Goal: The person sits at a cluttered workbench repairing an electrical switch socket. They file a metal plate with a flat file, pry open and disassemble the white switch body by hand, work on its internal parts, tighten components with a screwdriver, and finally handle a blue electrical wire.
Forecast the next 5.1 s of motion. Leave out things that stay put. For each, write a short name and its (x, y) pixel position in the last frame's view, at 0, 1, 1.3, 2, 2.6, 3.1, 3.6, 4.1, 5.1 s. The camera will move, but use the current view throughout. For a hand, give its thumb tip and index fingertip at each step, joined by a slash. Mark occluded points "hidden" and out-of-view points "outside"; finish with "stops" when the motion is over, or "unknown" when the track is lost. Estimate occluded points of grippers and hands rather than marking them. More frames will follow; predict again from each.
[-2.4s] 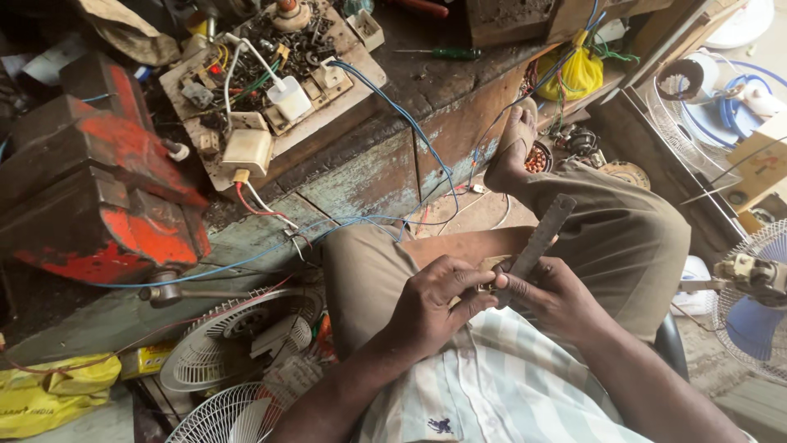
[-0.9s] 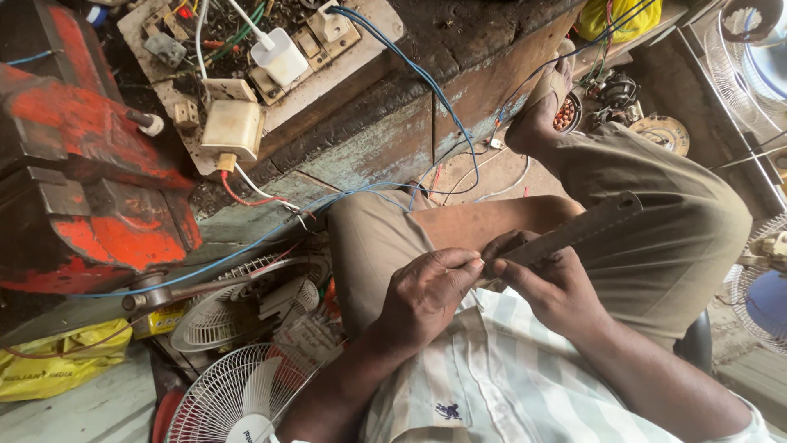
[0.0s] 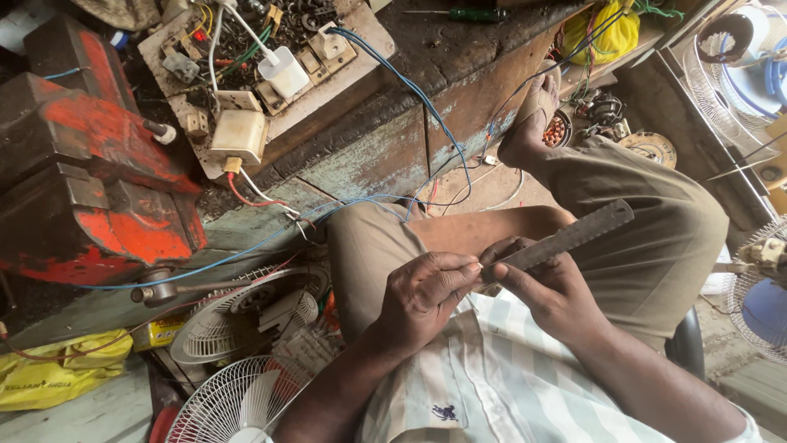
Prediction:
flat serrated metal blade (file): (559, 241) (556, 240) (553, 236) (558, 233) (565, 224) (563, 227) (575, 226) stops
small switch rocker with brass contact: (478, 266) (479, 272) (480, 264) (484, 259) (484, 258) (488, 252) stops
left hand: (477, 283)/(475, 269) (479, 285)/(472, 270) (480, 282)/(474, 265) (483, 276)/(477, 259) (484, 270)/(475, 255) (488, 269)/(484, 254) (490, 265)/(483, 251) stops
right hand: (499, 270)/(488, 273) (505, 270)/(491, 271) (496, 269)/(489, 271) (505, 261)/(494, 263) (511, 257)/(500, 255) (501, 258)/(495, 257) (511, 254)/(501, 260) stops

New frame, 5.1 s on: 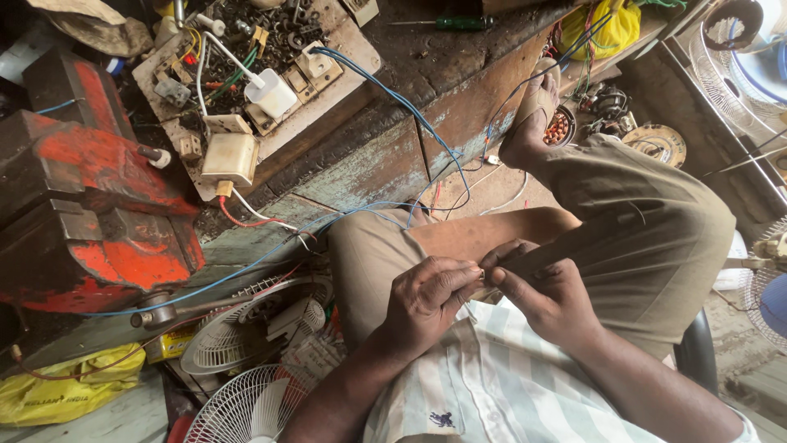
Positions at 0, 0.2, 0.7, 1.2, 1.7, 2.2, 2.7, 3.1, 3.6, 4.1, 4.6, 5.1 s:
flat serrated metal blade (file): (568, 240) (559, 234) (559, 228) (559, 233) (549, 230) (545, 226) (539, 216) (521, 143) (470, 139) (476, 139) outside outside
small switch rocker with brass contact: (482, 276) (484, 268) (482, 263) (485, 264) (476, 266) (482, 265) (477, 244) (404, 179) (397, 149) (400, 156) (372, 130) (348, 124)
left hand: (481, 286)/(474, 272) (484, 283)/(478, 269) (481, 273)/(475, 258) (485, 277)/(477, 262) (484, 275)/(474, 259) (491, 270)/(482, 254) (483, 249)/(474, 233) (410, 191)/(392, 174) (403, 165)/(391, 142) (403, 165)/(392, 144) (378, 137)/(365, 122) (354, 132)/(342, 120)
right hand: (501, 276)/(493, 280) (502, 268)/(494, 272) (500, 262)/(492, 263) (499, 267)/(494, 270) (504, 262)/(493, 261) (509, 257)/(498, 257) (500, 260)/(492, 256) (488, 189)/(489, 188) (425, 163)/(414, 170) (426, 168)/(421, 170) outside outside

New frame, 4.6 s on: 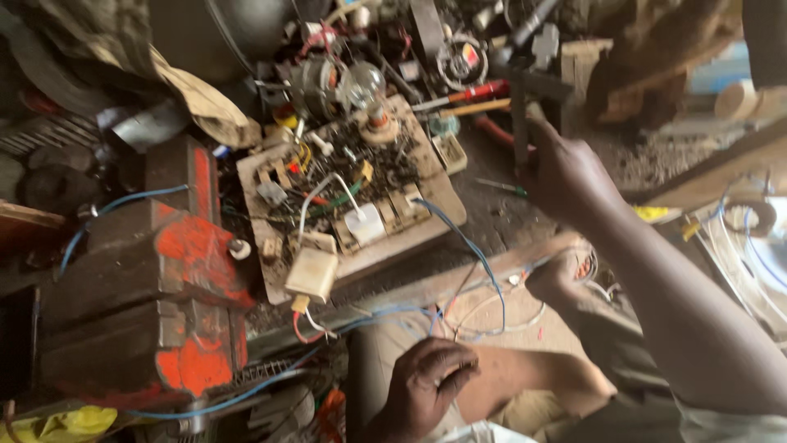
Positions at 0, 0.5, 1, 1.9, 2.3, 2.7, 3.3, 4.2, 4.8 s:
flat serrated metal blade (file): (519, 123) (467, 88) (474, 98) (485, 158) stops
small switch rocker with brass contact: (472, 365) (434, 325) (421, 326) (431, 415) outside outside outside outside outside
white plastic switch body: (450, 153) (450, 153) (448, 149) (497, 340) (492, 423) (481, 431) (466, 406) (471, 398) (453, 392)
left hand: (476, 372)/(467, 357) (439, 334)/(429, 321) (428, 332)/(420, 322) (435, 422)/(428, 410) outside outside outside outside outside
right hand: (525, 168)/(526, 137) (469, 130)/(479, 106) (435, 165)/(425, 141) (492, 395)/(497, 350) outside outside outside outside outside

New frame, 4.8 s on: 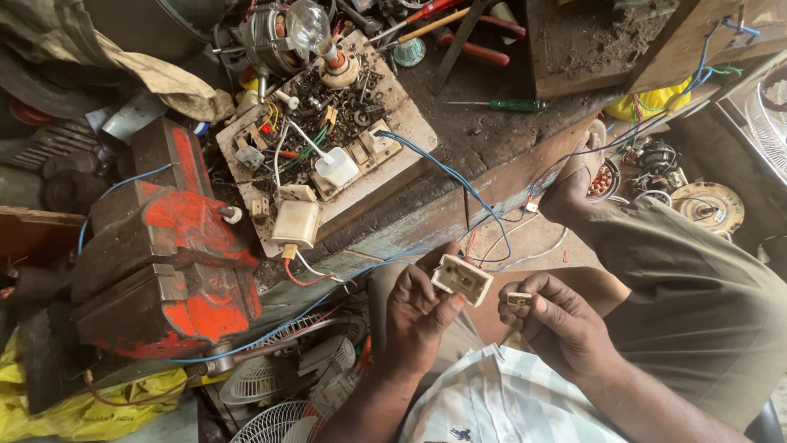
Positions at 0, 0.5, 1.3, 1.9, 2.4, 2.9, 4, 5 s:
small switch rocker with brass contact: (519, 300) (520, 305) (527, 296) (538, 300) (537, 300) (531, 306) (545, 300) hidden
white plastic switch body: (462, 279) (446, 312) (475, 297) (493, 302) (498, 302) (507, 305) (550, 303) (541, 301)
left hand: (457, 300)/(434, 297) (430, 307)/(438, 293) (460, 268)/(476, 273) (483, 268)/(492, 275) (487, 264)/(494, 276) (492, 259)/(509, 280) (546, 265)/(534, 275) (544, 262)/(534, 273)
right hand: (541, 304)/(529, 296) (542, 307)/(531, 298) (548, 300)/(539, 289) (560, 309)/(544, 288) (556, 312)/(539, 287) (551, 318)/(530, 292) (554, 317)/(544, 290) (555, 315)/(549, 303)

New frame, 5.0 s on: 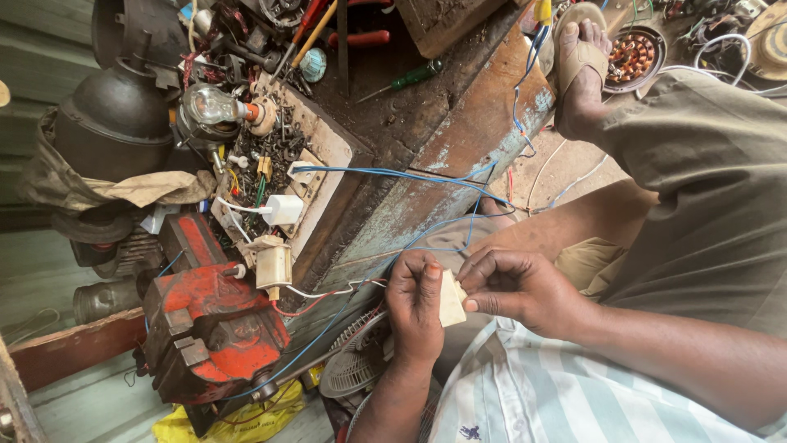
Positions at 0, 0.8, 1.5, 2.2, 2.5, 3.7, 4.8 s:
white plastic switch body: (450, 299) (443, 275) (437, 282) (403, 295) (387, 296) (353, 318) (353, 302)
left hand: (432, 267)/(436, 274) (417, 255)/(422, 256) (405, 281)/(407, 272) (391, 312)/(393, 289) (376, 326)/(375, 297) (344, 330)/(348, 314) (345, 315)/(348, 296)
right hand: (472, 306)/(469, 294) (456, 306)/(449, 268) (467, 280)/(455, 264) (413, 278)/(411, 268) (389, 268)/(390, 264) (370, 349)/(335, 298) (375, 327)/(350, 282)

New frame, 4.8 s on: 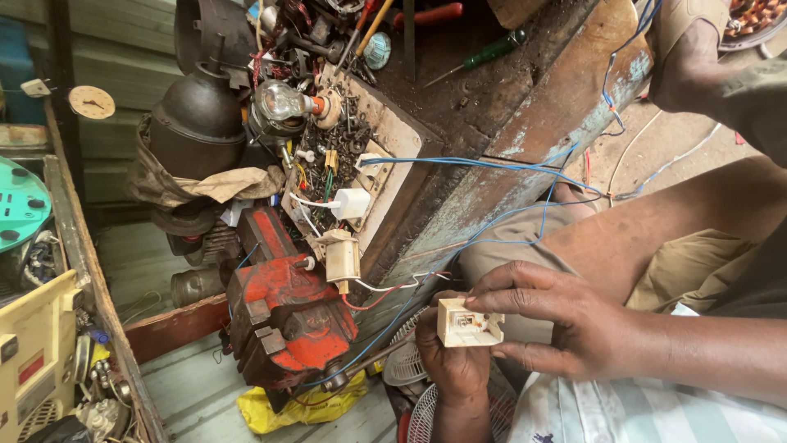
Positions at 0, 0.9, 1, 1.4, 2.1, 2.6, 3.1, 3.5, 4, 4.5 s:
white plastic switch body: (469, 322) (471, 318) (472, 318) (472, 311) (472, 303) (472, 302) (472, 303) (472, 304) (471, 293) (470, 286)
left hand: (457, 334)/(457, 312) (457, 338)/(450, 303) (456, 336)/(451, 305) (459, 313)/(458, 305) (462, 313)/(452, 300) (462, 318)/(456, 298) (461, 322)/(456, 299) (462, 327)/(458, 301) (449, 311)/(449, 289) (455, 313)/(446, 278)
right hand: (503, 356)/(473, 304) (507, 351)/(475, 294) (507, 350)/(475, 295) (507, 345)/(477, 291) (508, 335)/(478, 280) (504, 335)/(475, 280) (506, 339)/(478, 280) (505, 339)/(475, 285) (505, 326)/(477, 272) (500, 319)/(475, 267)

